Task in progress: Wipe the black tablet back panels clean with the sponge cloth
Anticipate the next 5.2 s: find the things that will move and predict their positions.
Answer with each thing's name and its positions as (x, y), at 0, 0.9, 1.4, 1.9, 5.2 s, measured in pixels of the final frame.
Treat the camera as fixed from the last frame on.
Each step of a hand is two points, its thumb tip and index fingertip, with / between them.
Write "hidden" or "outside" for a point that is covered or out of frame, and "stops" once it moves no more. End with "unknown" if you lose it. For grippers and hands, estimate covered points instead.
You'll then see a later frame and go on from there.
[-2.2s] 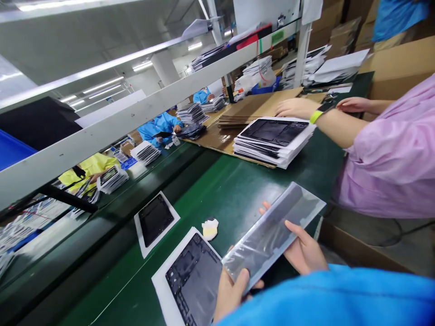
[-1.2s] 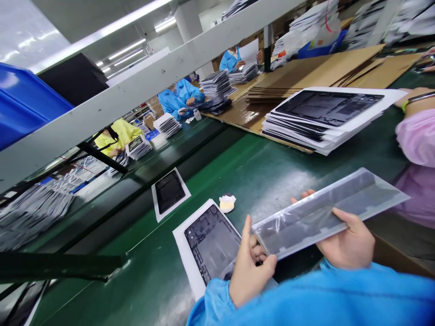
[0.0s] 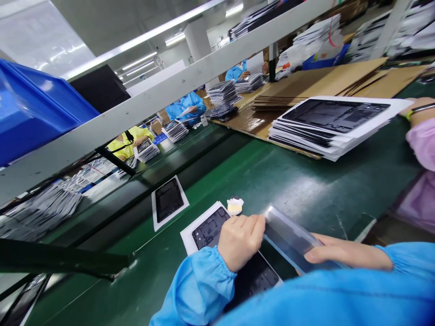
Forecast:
long glossy black film strips: (306, 251) (316, 214) (324, 224) (327, 224) (302, 220)
clear plastic wrapper: (306, 251) (316, 214) (324, 224) (327, 224) (302, 220)
left hand: (259, 221)/(264, 219) (263, 229)/(261, 227) (259, 224)/(259, 226) (266, 221)/(265, 222) (268, 222)/(267, 222)
right hand: (301, 255)/(286, 249) (271, 233)/(264, 209) (265, 228)/(263, 209) (269, 224)/(264, 209) (268, 223)/(265, 210)

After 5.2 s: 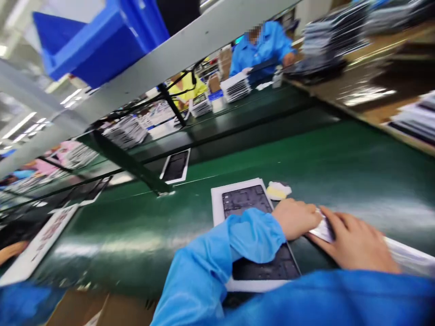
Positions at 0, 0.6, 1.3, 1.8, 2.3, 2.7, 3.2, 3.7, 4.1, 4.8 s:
long glossy black film strips: (384, 249) (430, 274) (433, 276) (434, 269) outside (405, 239) outside outside outside outside
clear plastic wrapper: (384, 249) (430, 274) (433, 276) outside outside (405, 239) outside outside outside (434, 207)
left hand: (319, 223)/(317, 223) (331, 227)/(326, 217) (319, 205)/(318, 209) (298, 185)/(299, 190) (433, 140)/(383, 164) (427, 195)/(406, 205) outside unknown
right hand: (318, 225)/(322, 210) (318, 223)/(333, 202) (314, 224)/(331, 206) (330, 223)/(345, 206) (364, 209)/outside (368, 234)/outside outside unknown

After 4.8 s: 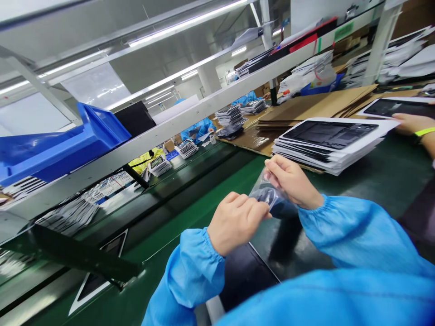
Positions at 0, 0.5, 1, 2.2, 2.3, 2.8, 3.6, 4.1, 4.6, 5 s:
long glossy black film strips: (277, 201) (274, 202) (262, 200) (280, 204) (282, 202) (299, 223) (307, 220) (293, 219) (292, 219) (288, 216)
clear plastic wrapper: (272, 196) (266, 193) (258, 194) (278, 198) (282, 197) (299, 227) (308, 227) (294, 223) (293, 223) (289, 220)
left hand: (272, 211)/(265, 215) (264, 198)/(283, 190) (245, 183)/(240, 176) (270, 183)/(262, 194) (271, 181)/(267, 193) (296, 246)/(299, 256) (285, 211)/(288, 221) (298, 236)/(289, 221) (284, 220)/(285, 221) (283, 217)/(287, 221)
right hand: (264, 158)/(270, 172) (259, 160)/(263, 173) (258, 163)/(262, 176) (275, 174)/(277, 165) (271, 201)/(274, 184) (312, 269)/(302, 268) (318, 233)/(294, 220) (300, 240)/(300, 214) (300, 240)/(299, 216) (297, 237)/(290, 217)

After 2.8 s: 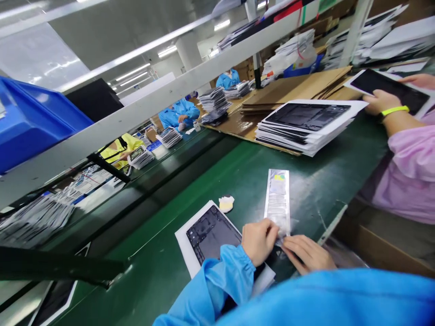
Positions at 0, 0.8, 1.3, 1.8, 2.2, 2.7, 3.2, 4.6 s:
long glossy black film strips: (278, 205) (285, 201) (273, 201) (272, 201) (268, 198) (268, 199) (266, 198) (276, 200)
clear plastic wrapper: (278, 208) (286, 207) (274, 204) (273, 205) (270, 203) stops
left hand: (275, 225)/(277, 234) (266, 195)/(268, 204) (277, 216)/(269, 203) (265, 202)/(266, 204) (264, 200)/(268, 204) (253, 196)/(255, 197) (260, 195)/(263, 204) (269, 231)/(268, 232)
right hand: (288, 244)/(280, 245) (294, 212)/(273, 203) (278, 219)/(279, 195) (278, 219)/(279, 197) (276, 217)/(270, 199) (276, 218)/(272, 201) (274, 212)/(268, 202) (284, 221)/(284, 205)

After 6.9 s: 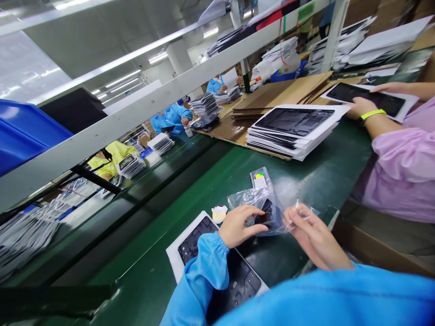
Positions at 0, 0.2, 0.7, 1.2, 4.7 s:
clear plastic wrapper: (262, 206) (262, 206) (262, 207) (274, 212) hidden
left hand: (270, 229)/(267, 216) (269, 229)/(267, 217) (260, 217)/(263, 210) (256, 230)/(264, 225) (162, 228)/(165, 212)
right hand: (288, 210)/(294, 221) (288, 210)/(294, 222) (288, 211)/(293, 222) (290, 218)/(290, 223) (268, 207)/(256, 194)

